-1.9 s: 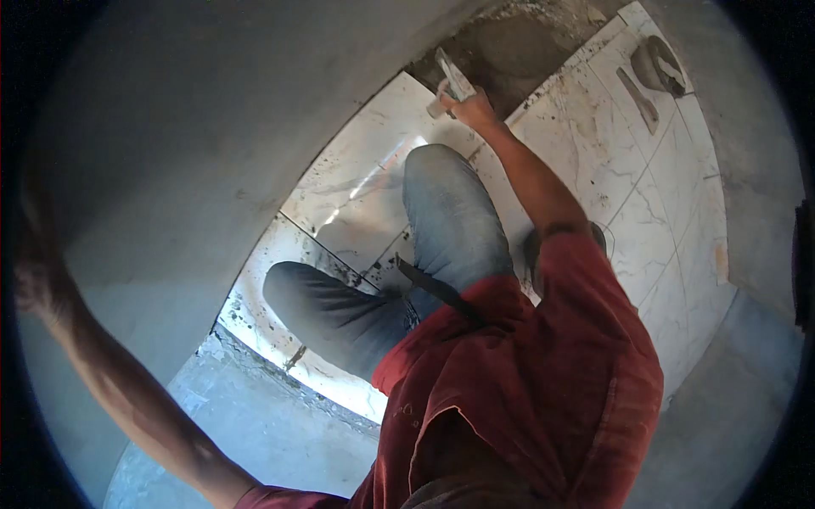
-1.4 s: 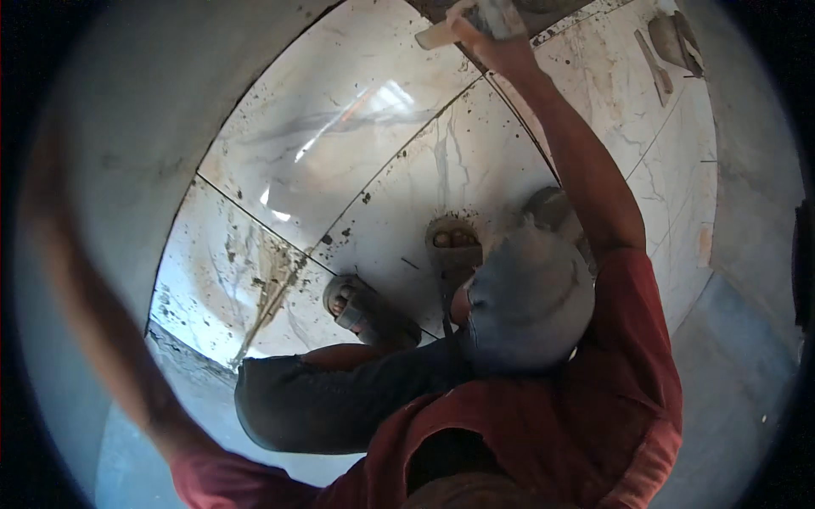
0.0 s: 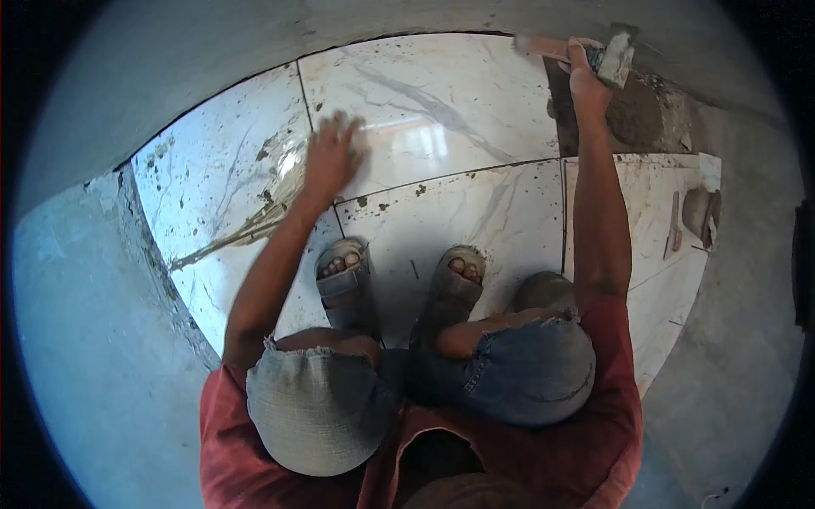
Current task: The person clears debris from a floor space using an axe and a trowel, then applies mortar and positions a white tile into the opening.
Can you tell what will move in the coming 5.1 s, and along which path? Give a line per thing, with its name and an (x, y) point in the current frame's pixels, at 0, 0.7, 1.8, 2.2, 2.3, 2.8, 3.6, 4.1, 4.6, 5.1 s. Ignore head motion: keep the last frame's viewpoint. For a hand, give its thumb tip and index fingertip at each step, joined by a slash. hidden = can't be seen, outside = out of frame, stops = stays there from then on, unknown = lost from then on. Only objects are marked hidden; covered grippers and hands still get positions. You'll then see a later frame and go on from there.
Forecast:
small axe with wooden handle: (593, 56) (609, 63) (535, 52) (569, 55) (576, 47) (520, 41) (517, 99) (476, 110) (485, 99) (509, 119)
left hand: (364, 153)/(358, 118) (311, 131)/(311, 82) (312, 130)/(311, 81) (310, 133)/(312, 80) (310, 132)/(311, 79) (309, 132)/(309, 81) (306, 130)/(310, 82) (312, 129)/(313, 80) stops
right hand: (564, 45)/(569, 42) (583, 52)/(589, 47) (511, 45)/(519, 40) (560, 39)/(570, 35) (558, 35)/(569, 32) (492, 35)/(503, 29) (498, 87)/(502, 85) (452, 113)/(460, 102) (464, 101)/(471, 91) (485, 121)/(490, 115)

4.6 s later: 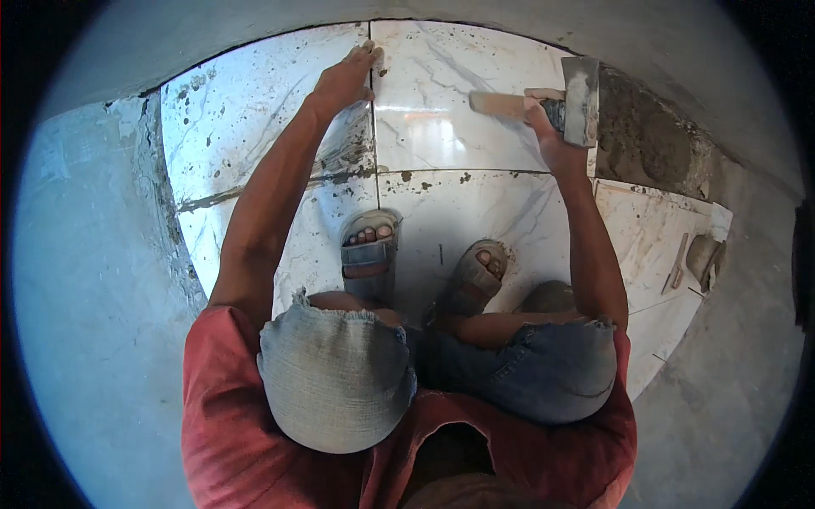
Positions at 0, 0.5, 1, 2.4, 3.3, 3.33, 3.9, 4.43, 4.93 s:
small axe with wooden handle: (554, 108) (572, 132) (543, 150) (530, 146) (509, 106) (507, 105) (506, 98) (518, 96) (497, 84)
left hand: (367, 95)/(378, 48) (365, 93)/(377, 48) (434, 209)/(440, 170) (444, 220)/(440, 178) (443, 222)/(439, 180) (443, 222)/(439, 180) (443, 223)/(440, 181) (443, 222)/(440, 180) (380, 111)/(388, 75)
right hand: (535, 104)/(542, 97) (550, 128)/(555, 124) (522, 149)/(526, 141) (511, 139)/(515, 125) (475, 107)/(480, 92) (477, 102)/(482, 87) (484, 100)/(491, 87) (489, 97)/(498, 88) (473, 91)/(480, 79)

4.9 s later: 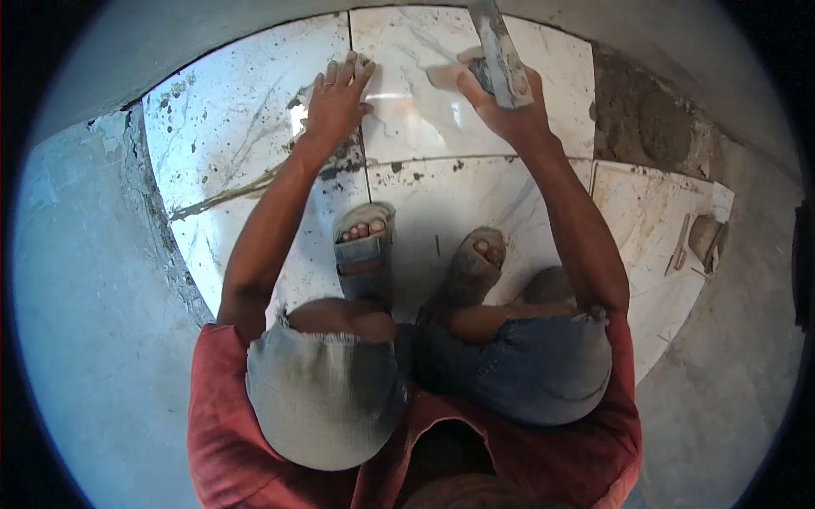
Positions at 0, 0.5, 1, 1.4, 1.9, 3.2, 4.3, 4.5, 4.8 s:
small axe with wooden handle: (485, 67) (490, 88) (497, 107) (458, 150) (461, 154) (476, 142) (516, 94) (588, 116) (595, 153)
left hand: (366, 102)/(372, 64) (361, 104)/(367, 60) (363, 103)/(368, 57) (362, 101)/(368, 56) (363, 97)/(369, 52) (363, 98)/(369, 54) (355, 99)/(364, 55) (382, 118)/(401, 86) (444, 196)/(454, 160)
right hand: (459, 76)/(467, 63) (462, 97)/(469, 80) (463, 107)/(470, 93) (448, 150)/(433, 127) (442, 154)/(437, 129) (453, 140)/(453, 116) (490, 107)/(500, 93) (558, 104)/(594, 82) (572, 136)/(582, 124)

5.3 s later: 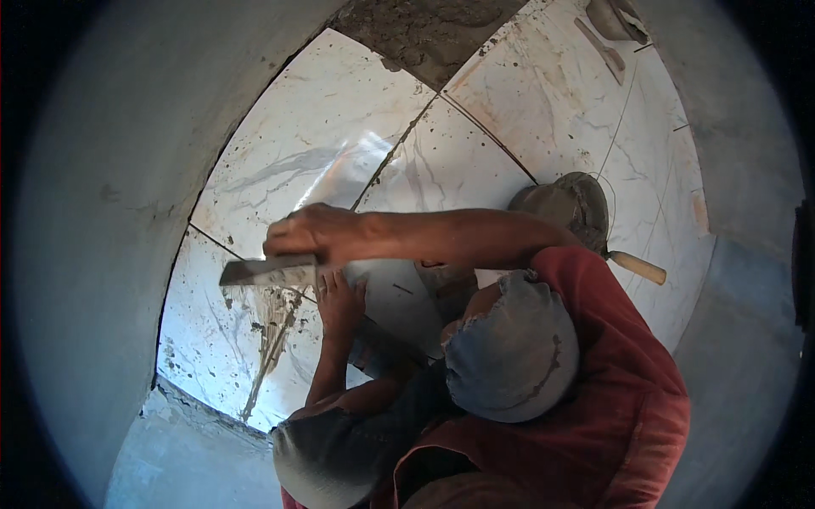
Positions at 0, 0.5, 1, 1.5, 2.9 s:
small axe with wooden handle: (273, 267) (261, 264) (227, 216) (259, 203) (261, 262)
left hand: (363, 280)/(335, 263) (362, 287)/(338, 273) (304, 272)/(279, 249) (274, 265)/(243, 239) (422, 413)/(405, 400)
right hand: (294, 274)/(274, 258) (277, 264)/(263, 248) (230, 230)/(213, 212) (253, 224)/(242, 209) (249, 265)/(234, 256)

